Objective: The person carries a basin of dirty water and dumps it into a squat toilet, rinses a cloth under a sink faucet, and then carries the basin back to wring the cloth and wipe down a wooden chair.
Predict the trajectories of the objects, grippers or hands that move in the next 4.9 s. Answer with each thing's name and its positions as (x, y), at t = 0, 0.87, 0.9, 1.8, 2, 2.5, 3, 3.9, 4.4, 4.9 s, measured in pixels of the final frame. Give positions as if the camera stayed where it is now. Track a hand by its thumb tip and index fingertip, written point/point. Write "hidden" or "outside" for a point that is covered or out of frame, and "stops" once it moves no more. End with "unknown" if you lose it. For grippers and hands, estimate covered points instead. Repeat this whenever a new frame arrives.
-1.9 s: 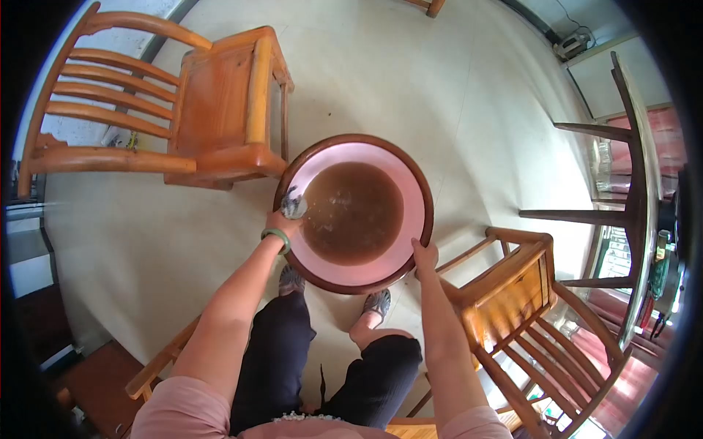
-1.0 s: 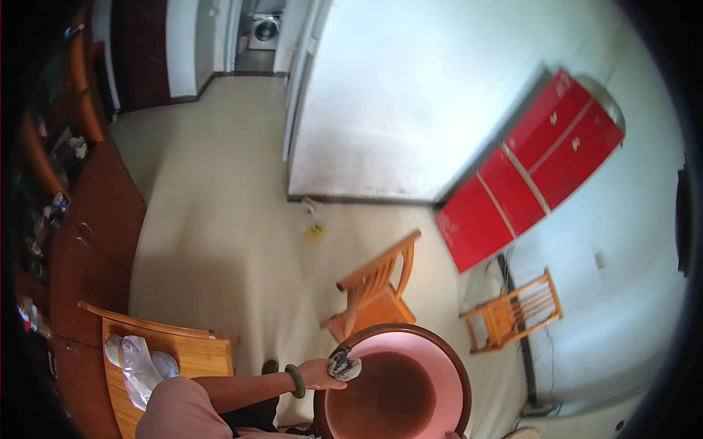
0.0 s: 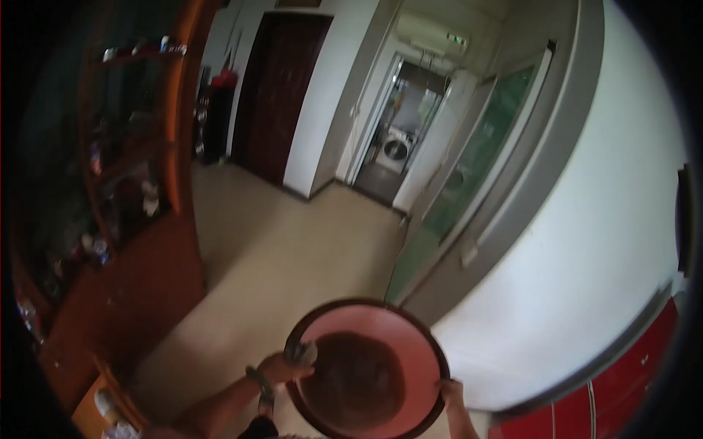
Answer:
pink basin with brown rim: (367, 370) (358, 205) (360, 203) (384, 155) (387, 152) (394, 142) (402, 140) (435, 151) (456, 164) (476, 180)
gray cleaning cloth: (301, 353) (322, 193) (325, 190) (368, 143) (371, 140) (381, 134) (390, 132) (429, 144) (452, 160) (469, 176)
left hand: (313, 372)/(301, 368) (328, 187)/(320, 202) (330, 187)/(321, 199) (372, 143)/(371, 146) (374, 140)/(373, 143) (383, 134)/(382, 135) (391, 132)/(390, 134) (430, 144)/(430, 146) (452, 160)/(452, 161) (470, 176)/(469, 178)
right hand: (438, 384)/(438, 381) (393, 218)/(393, 221) (393, 217)/(393, 219) (404, 167)/(404, 168) (405, 163)/(405, 164) (408, 150)/(409, 152) (414, 147)/(416, 150) (441, 159)/(441, 160) (461, 169)/(461, 170) (483, 182)/(483, 183)

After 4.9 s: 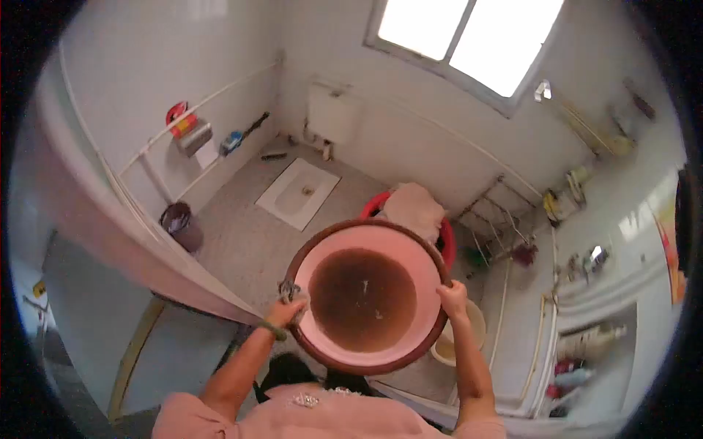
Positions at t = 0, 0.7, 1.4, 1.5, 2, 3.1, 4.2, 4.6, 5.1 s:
pink basin with brown rim: (368, 296) (342, 179) (338, 177) (338, 173) (328, 156) (329, 226) hidden hidden hidden
gray cleaning cloth: (292, 296) (294, 176) (301, 186) (302, 185) (302, 179) (340, 351) outside hidden hidden
left hand: (303, 301)/(301, 301) (305, 174)/(303, 182) (308, 178)/(311, 186) (308, 177)/(311, 186) (306, 171)/(311, 178) (349, 339)/(348, 346) outside unknown
right hand: (440, 286)/(442, 290) (377, 159)/(382, 163) (354, 153)/(358, 155) (351, 147)/(354, 151) (322, 131)/(325, 133) (313, 188)/(312, 188) unknown

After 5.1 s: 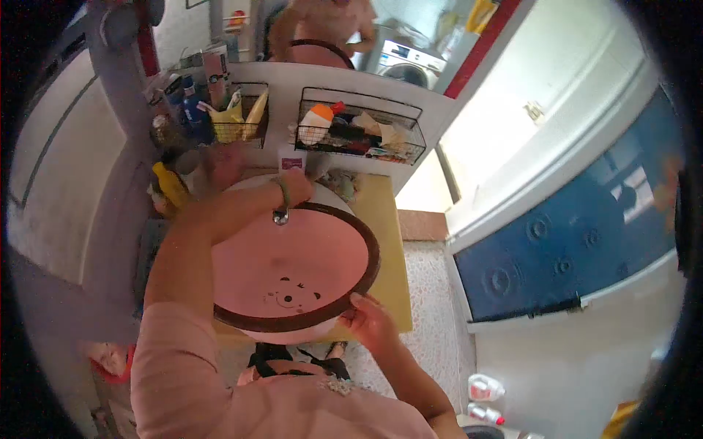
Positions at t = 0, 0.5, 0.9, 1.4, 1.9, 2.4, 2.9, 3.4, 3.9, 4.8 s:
pink basin with brown rim: (292, 270) (292, 269) (282, 269) (278, 265) (281, 263) (282, 263) (282, 265) (282, 265) (288, 260) (290, 258)
gray cleaning cloth: (236, 226) (240, 243) (266, 272) (270, 260) (261, 266) (307, 312) (276, 263) (285, 261) (285, 253) (290, 262)
left hand: (291, 202)/(292, 196) (260, 208)/(241, 204) (229, 245)/(216, 236) (242, 279)/(233, 274) (236, 277)/(231, 273) (233, 277)/(229, 273) (232, 280)/(228, 275) (236, 277)/(231, 273) (237, 281)/(230, 279) (237, 282)/(232, 281)
right hand: (361, 295)/(349, 291) (400, 268)/(394, 276) (374, 205)/(369, 206) (289, 257)/(283, 254) (273, 274)/(259, 268) (347, 297)/(332, 312) (290, 261)/(277, 255) (290, 260)/(281, 257) (277, 241)/(272, 240) (299, 271)/(289, 272)

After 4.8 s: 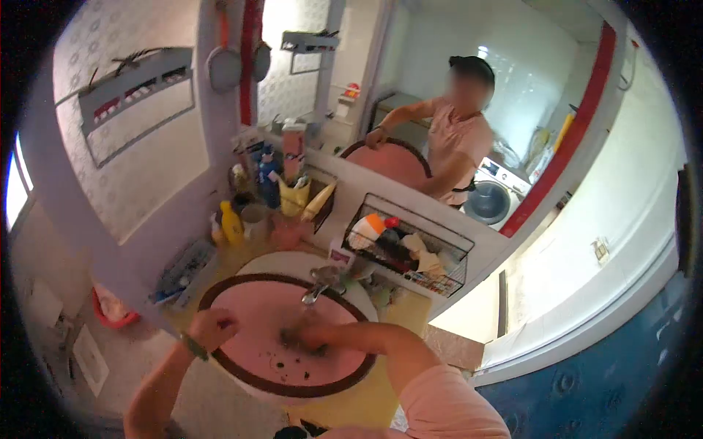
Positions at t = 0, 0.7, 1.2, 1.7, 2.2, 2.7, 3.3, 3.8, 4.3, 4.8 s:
pink basin with brown rim: (289, 336) (287, 336) (273, 337) (261, 355) (267, 342) (278, 337) (278, 337) (279, 337) (279, 338) (285, 337)
gray cleaning cloth: (300, 338) (308, 348) (295, 350) (289, 352) (269, 350) (284, 341) (281, 335) (282, 341) (267, 344) (267, 344)
right hand: (305, 349)/(297, 345) (307, 350)/(299, 345) (301, 351)/(293, 343) (299, 343)/(288, 329) (288, 338)/(298, 338) (288, 336)/(279, 329) (299, 340)/(289, 334) (301, 344)/(297, 339) (310, 296)/(308, 291) (342, 286)/(334, 273)

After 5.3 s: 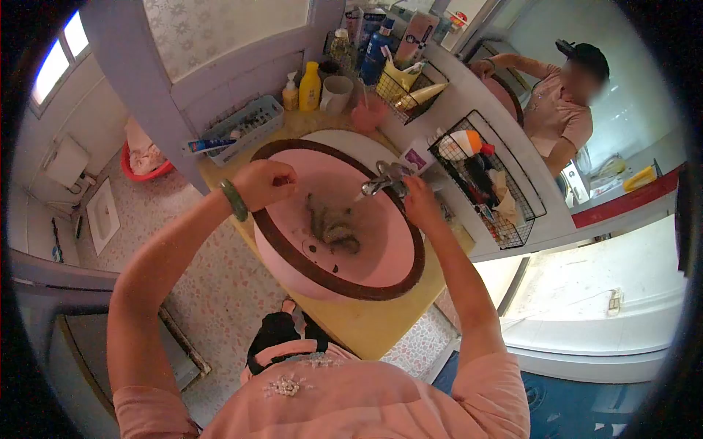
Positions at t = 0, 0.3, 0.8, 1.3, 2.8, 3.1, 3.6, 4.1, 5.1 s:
pink basin with brown rim: (337, 222) (338, 221) (337, 221) (337, 220) (332, 232) (327, 241) (327, 276) (407, 353) (530, 332)
left hand: (292, 190)/(289, 186) (293, 190)/(289, 185) (291, 189)/(290, 186) (293, 191)/(290, 186) (257, 174)/(260, 156) (248, 179)/(251, 168) (228, 244)/(230, 214) (316, 300)/(314, 272) (527, 301)/(523, 291)
right hand: (409, 196)/(407, 179) (409, 199)/(407, 181) (406, 200)/(406, 180) (405, 201)/(406, 181) (408, 231)/(414, 226) (408, 238)/(414, 229) (414, 254)/(418, 242) (487, 362)/(494, 351) (546, 352)/(548, 352)

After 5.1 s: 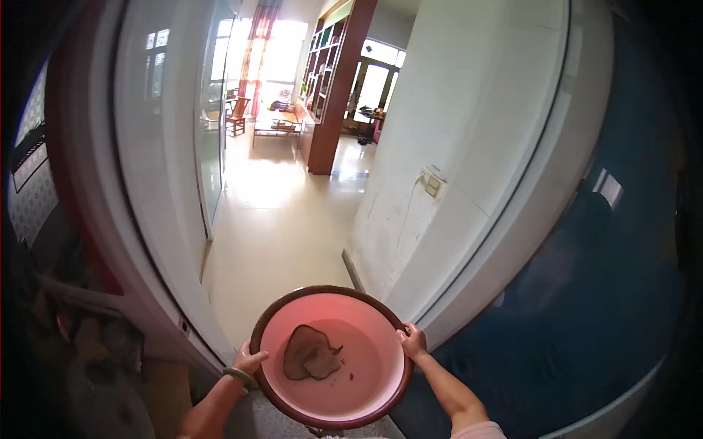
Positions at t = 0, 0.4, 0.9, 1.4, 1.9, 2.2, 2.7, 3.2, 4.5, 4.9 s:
pink basin with brown rim: (332, 358) (318, 292) (311, 220) (306, 176) (295, 152) (287, 141) (272, 126) (260, 116) (244, 102) (240, 103)
left hand: (267, 352)/(262, 344) (266, 294)/(262, 293) (274, 214)/(270, 215) (277, 174)/(274, 178) (273, 148)/(270, 151) (267, 139)/(266, 141) (256, 122)/(255, 124) (248, 114)/(246, 116) (234, 101)/(232, 102) (229, 106)/(227, 106)
right hand: (397, 333)/(403, 327) (365, 264)/(369, 260) (350, 208)/(354, 206) (335, 165)/(337, 165) (321, 148)/(324, 148) (308, 137)/(311, 137) (291, 123)/(293, 123) (275, 114)/(277, 114) (257, 99)/(258, 99) (249, 99)/(250, 100)

